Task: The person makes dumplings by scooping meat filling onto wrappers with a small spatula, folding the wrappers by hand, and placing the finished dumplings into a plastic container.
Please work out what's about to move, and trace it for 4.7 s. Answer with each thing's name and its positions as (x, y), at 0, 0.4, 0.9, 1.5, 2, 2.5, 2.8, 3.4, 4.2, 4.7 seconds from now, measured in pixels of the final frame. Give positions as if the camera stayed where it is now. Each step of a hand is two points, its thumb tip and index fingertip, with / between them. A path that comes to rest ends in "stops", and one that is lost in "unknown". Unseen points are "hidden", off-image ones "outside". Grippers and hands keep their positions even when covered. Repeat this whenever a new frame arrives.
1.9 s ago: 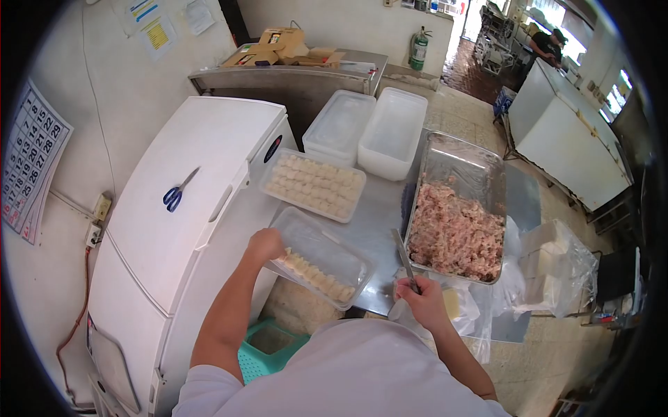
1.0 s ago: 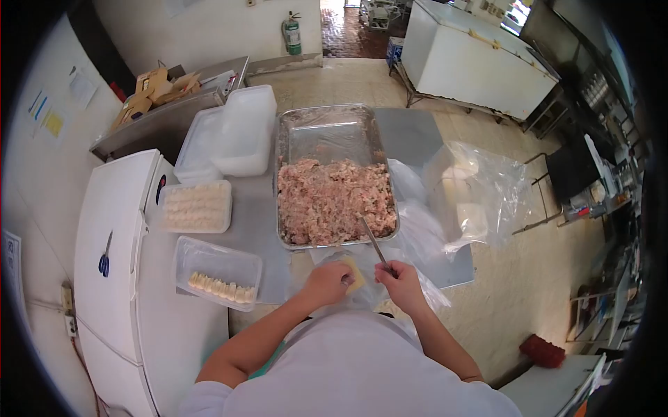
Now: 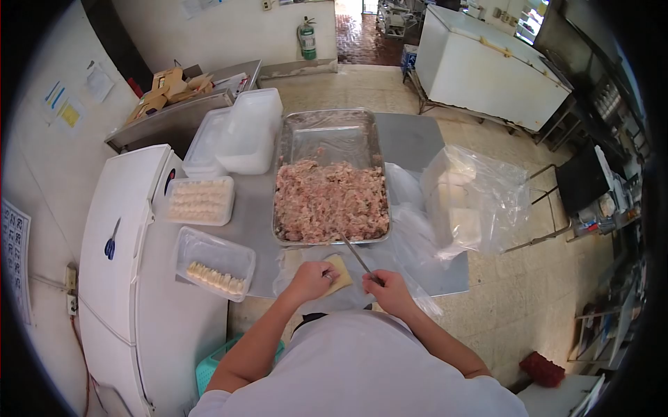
small metal spatula: (358, 256) (354, 258) (357, 254) (351, 258) (343, 251) (359, 233) (349, 236) (330, 240) (311, 248) (295, 232)
yellow dumpling wrapper: (337, 274) (338, 273) (338, 273) (329, 274) (309, 266) (267, 257) (272, 264) (289, 264) (266, 246) (274, 227)
left hand: (337, 275)/(333, 275) (343, 281)/(335, 277) (338, 275)/(334, 274) (322, 270)/(324, 271) (298, 261)/(303, 259) (258, 249)/(271, 246) (262, 253)/(278, 250) (276, 251)/(291, 250) (250, 240)/(266, 233) (263, 216)/(280, 210)
right hand: (366, 283)/(365, 281) (358, 278)/(357, 279) (357, 275)/(356, 277) (344, 281)/(355, 276) (337, 277)/(343, 277) (379, 243)/(373, 239) (367, 243)/(365, 242) (348, 245)/(345, 243) (333, 269)/(316, 252) (329, 256)/(313, 240)

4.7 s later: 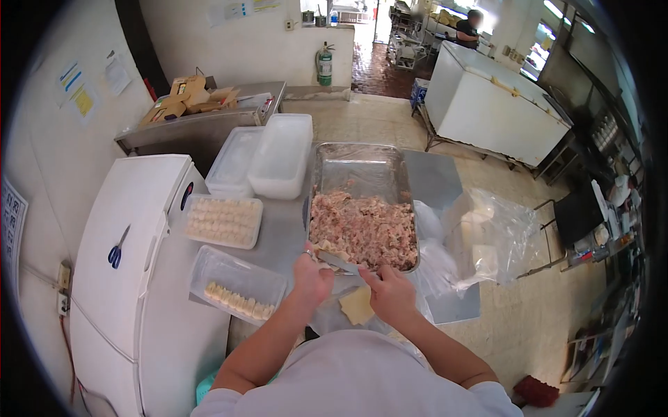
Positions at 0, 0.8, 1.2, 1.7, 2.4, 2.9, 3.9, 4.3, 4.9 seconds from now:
small metal spatula: (344, 264) (397, 280) (406, 271) (370, 289) (292, 275) (282, 281) (270, 280) (276, 278) (397, 272)
yellow dumpling wrapper: (318, 256) (378, 264) (378, 275) (341, 295) (193, 275) hidden hidden hidden hidden
left hand: (306, 244)/(323, 240) (379, 278)/(380, 265) (390, 290)/(384, 278) (360, 302)/(350, 294) (198, 274)/(197, 282) (199, 283)/(197, 283) (204, 284)/(201, 285) (198, 275)/(195, 277) (360, 325)/(368, 314)
right hand: (376, 287)/(362, 272) (412, 302)/(405, 287) (410, 298)/(411, 285) (352, 293)/(350, 290) (303, 298)/(305, 302) (292, 303)/(293, 304) (273, 303)/(277, 307) (277, 300)/(284, 307) (385, 295)/(384, 304)

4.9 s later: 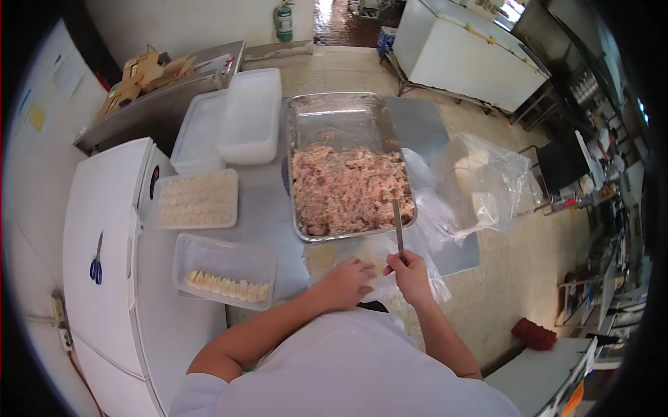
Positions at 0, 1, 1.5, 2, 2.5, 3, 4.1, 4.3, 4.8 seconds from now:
small metal spatula: (399, 229) (400, 221) (394, 221) (375, 228) (359, 220) (365, 220) (391, 224) (366, 215) (324, 202)
yellow dumpling wrapper: hidden (358, 257) (317, 255) (307, 254) (336, 212) (334, 213) (339, 221) (355, 235) (313, 265)
left hand: (367, 293)/(373, 279) (345, 250)/(353, 248) (298, 250)/(311, 242) (286, 249)/(303, 239) (311, 207)/(329, 198) (310, 199)/(332, 195) (354, 233)/(343, 220) (374, 245)/(364, 237) (328, 264)/(327, 270)
right hand: (390, 257)/(389, 266) (409, 246)/(403, 251) (410, 226)/(403, 224) (396, 231)/(390, 230) (387, 239)/(374, 226) (401, 240)/(386, 226) (410, 238)/(404, 222) (372, 244)/(371, 244) (333, 237)/(327, 242)

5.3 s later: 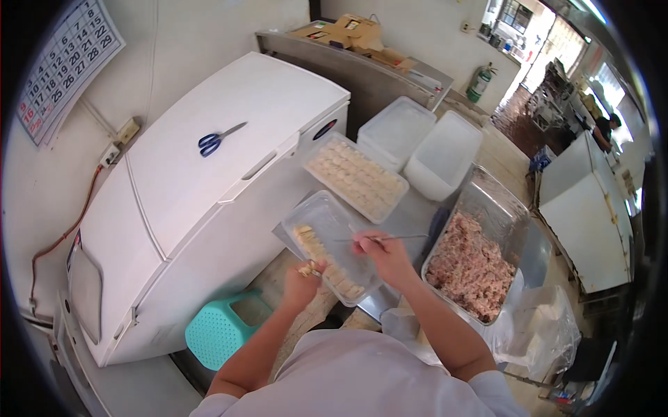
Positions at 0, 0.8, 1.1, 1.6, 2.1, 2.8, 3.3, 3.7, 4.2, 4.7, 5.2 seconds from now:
small metal spatula: (378, 239) (321, 212) (324, 213) (328, 215) (333, 213) (329, 216) (321, 218) (327, 223) (335, 228) (370, 255) (380, 255)
yellow dumpling wrapper: (309, 269) (284, 216) (294, 216) (300, 222) (299, 224) stops
left hand: (325, 263)/(320, 278) (287, 220)/(286, 216) (292, 222)/(282, 215) (295, 229)/(294, 223) (297, 229)/(300, 227) (280, 223)/(279, 216) (287, 225)/(280, 216) (292, 230)/(282, 221) (290, 227)/(280, 217) (293, 232)/(287, 232) (297, 231)/(290, 228)
right hand: (362, 241)/(357, 242) (306, 221)/(305, 221) (309, 221)/(307, 222) (311, 223)/(309, 222) (322, 215)/(319, 215) (312, 220)/(310, 218) (308, 221)/(305, 220) (316, 227)/(313, 226) (324, 229)/(322, 228) (358, 253)/(354, 249) (366, 252)/(363, 250)

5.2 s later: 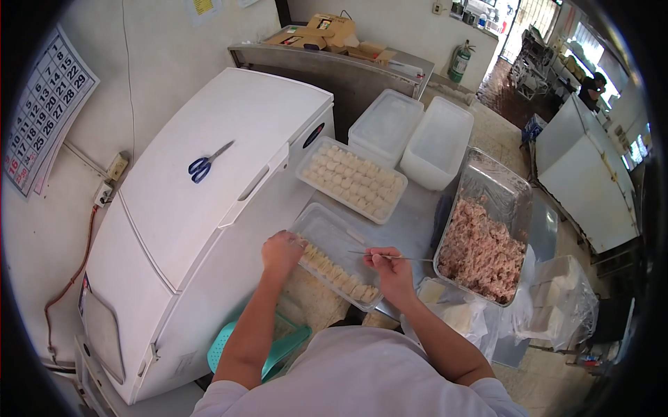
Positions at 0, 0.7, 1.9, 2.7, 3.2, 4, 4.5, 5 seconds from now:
small metal spatula: (389, 256) (396, 262) (424, 273) (496, 297) (520, 313) (496, 312) (479, 316) (518, 309)
yellow dumpling wrapper: (457, 317) (457, 317) (457, 317) (457, 317) (457, 317) (462, 320) (441, 299) (428, 296)
left hand: (302, 244)/(295, 242) (305, 248)/(296, 239) (356, 290)/(349, 277) (386, 315)/(385, 289) (406, 289)/(388, 261) (465, 323)/(463, 321) (438, 301)/(440, 299) (432, 288)/(435, 287)
right hand: (375, 256)/(371, 254) (383, 261)/(379, 259) (414, 270)/(409, 268) (489, 294)/(481, 292) (516, 307)/(509, 306) (494, 328)/(489, 335) (478, 329)/(470, 331) (524, 318)/(524, 318)

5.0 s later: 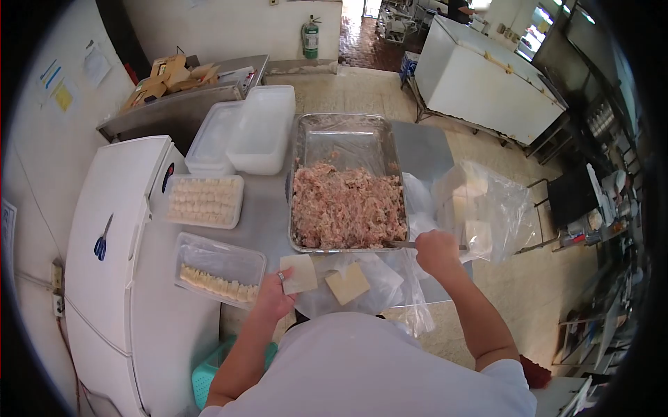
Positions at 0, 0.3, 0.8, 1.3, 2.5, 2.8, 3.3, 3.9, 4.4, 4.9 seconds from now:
small metal spatula: (410, 245) (394, 244) (382, 243) (355, 245) (342, 249) (331, 252) (371, 254) (338, 242) (312, 259) (314, 258)
yellow dumpling wrapper: (299, 273) (307, 282) (304, 274) (333, 245) (324, 226) (305, 233) (312, 252) (295, 277) (214, 268) hidden
left hand: (288, 266)/(298, 262) (300, 275)/(311, 270) (290, 259)/(309, 258) (315, 225)/(339, 222) (295, 214)/(317, 216) (321, 257)/(319, 246) (332, 265)/(321, 255) (309, 274)/(313, 282) (222, 257)/(226, 270) (256, 284)/(247, 288)
right hand: (424, 251)/(426, 251) (402, 247)/(402, 247) (389, 245)/(387, 243) (363, 262)/(353, 245) (350, 268)/(343, 252) (349, 271)/(336, 257) (369, 274)/(367, 261) (335, 269)/(335, 271) (313, 282)/(315, 285) (318, 280)/(319, 282)

